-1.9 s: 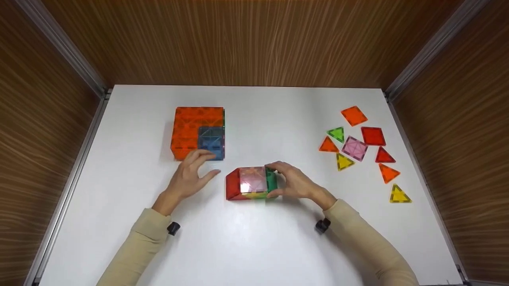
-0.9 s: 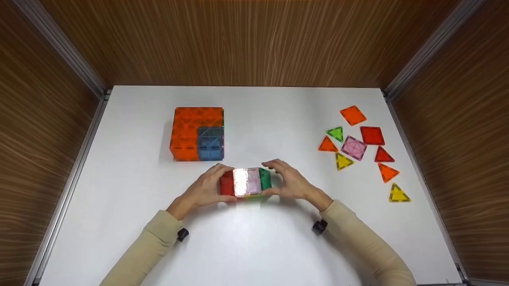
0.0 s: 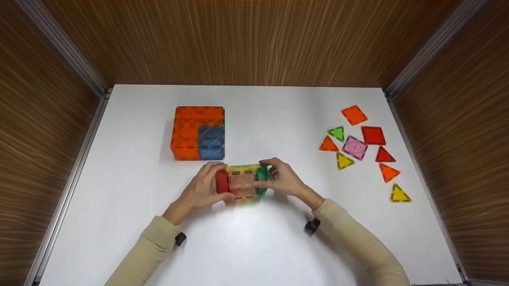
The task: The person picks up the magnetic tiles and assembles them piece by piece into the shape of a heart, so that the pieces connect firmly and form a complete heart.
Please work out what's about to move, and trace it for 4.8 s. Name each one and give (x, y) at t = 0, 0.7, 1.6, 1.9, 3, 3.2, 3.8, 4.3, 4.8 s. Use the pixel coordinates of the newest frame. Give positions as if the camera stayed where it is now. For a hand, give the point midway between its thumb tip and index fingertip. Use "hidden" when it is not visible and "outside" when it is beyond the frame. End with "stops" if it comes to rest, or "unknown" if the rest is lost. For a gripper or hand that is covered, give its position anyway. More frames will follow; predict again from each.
trapezoid-shaped magnetic tile block with yellow, pink, red and green faces: (242, 182) (224, 175) (201, 165) (200, 163) (200, 162) (199, 160) (200, 159) (199, 154) (199, 145)
square magnetic tile box with orange and blue top: (199, 132) (199, 132) (199, 132) (199, 132) (201, 127) (204, 127) (206, 126) (212, 126) (219, 122)
left hand: (234, 179) (215, 174) (191, 164) (189, 163) (192, 156) (190, 153) (203, 155) (201, 151) (200, 146)
right hand: (260, 172) (243, 170) (221, 159) (220, 159) (226, 143) (227, 144) (231, 133) (235, 135) (240, 134)

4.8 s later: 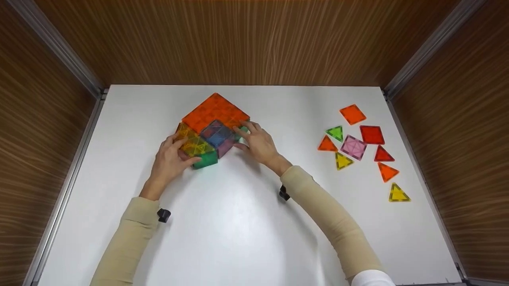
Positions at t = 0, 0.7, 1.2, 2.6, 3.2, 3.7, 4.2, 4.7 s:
orange triangle tile: (328, 145) (328, 145) (328, 145) (285, 159) (262, 164) stops
left hand: (198, 147) (198, 145) (198, 145) (198, 145) (198, 145) (230, 156) (260, 165) (265, 166)
right hand: (238, 135) (262, 136) (315, 140) (284, 158) (262, 163) (289, 159) (336, 159) (346, 163)

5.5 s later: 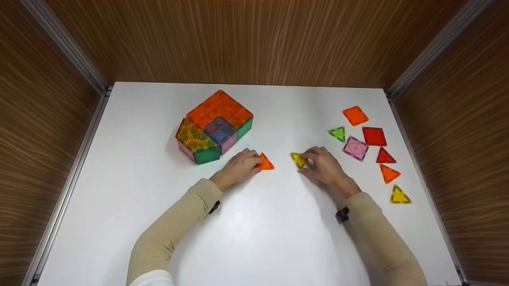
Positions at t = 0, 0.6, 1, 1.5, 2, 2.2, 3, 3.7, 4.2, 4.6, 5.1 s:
yellow triangle tile: (298, 160) (275, 159) stops
green triangle tile: (338, 133) (338, 133) (338, 133) (338, 133) (338, 134) (338, 133) (313, 148) (288, 162) (283, 164) stops
right hand: (304, 161) (281, 161) (278, 161) (311, 144) (344, 136) (344, 136) (319, 149) (295, 163) (288, 166) (291, 167) (335, 164)

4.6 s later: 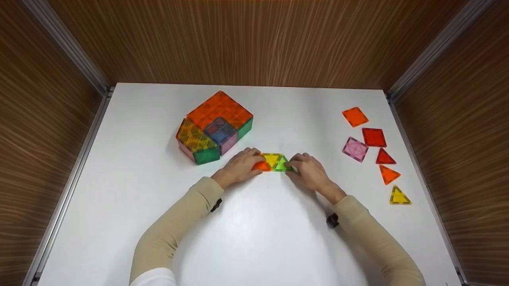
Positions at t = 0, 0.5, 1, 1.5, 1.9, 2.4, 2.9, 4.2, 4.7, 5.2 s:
orange triangle tile: (388, 174) (388, 174) (386, 174) (377, 176) (355, 178) (311, 181) (271, 193) (268, 200) stops
left hand: (269, 165) (266, 165) (266, 165) (266, 164) (266, 164) (266, 164) (267, 164) (278, 196) (277, 197) (272, 195)
right hand: (291, 167) (335, 165) (383, 173) (380, 176) (359, 178) (316, 183) (277, 196) (368, 182) (392, 191) (394, 193)

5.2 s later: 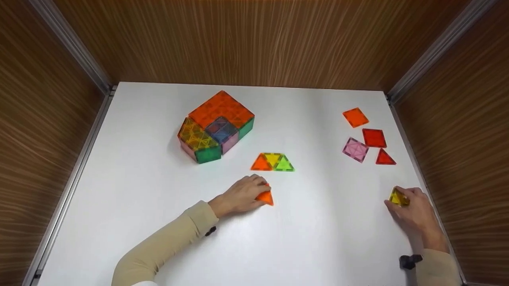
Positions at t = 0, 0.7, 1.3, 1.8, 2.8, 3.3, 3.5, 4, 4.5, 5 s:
yellow triangle tile: (398, 198) (348, 188) (293, 187) (276, 187) stops
red triangle tile: (385, 158) (385, 158) (385, 158) (385, 158) (385, 158) (385, 158) (384, 158) (384, 158) (383, 163) (357, 171)
right hand: (394, 193) (347, 186) (291, 188) (276, 190) (331, 170) (372, 160) (382, 156) (382, 156) (381, 161) (354, 171)

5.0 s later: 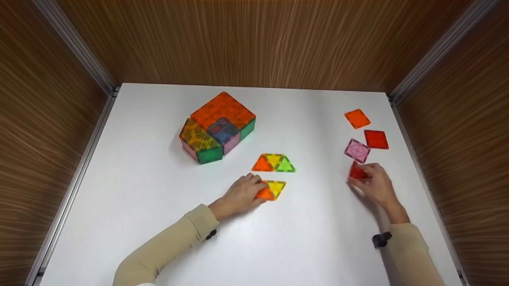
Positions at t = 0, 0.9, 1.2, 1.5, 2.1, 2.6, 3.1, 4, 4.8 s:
red triangle tile: (358, 172) (298, 191) (290, 191) (286, 192) stops
right hand: (356, 172) (297, 190) (290, 190) stops

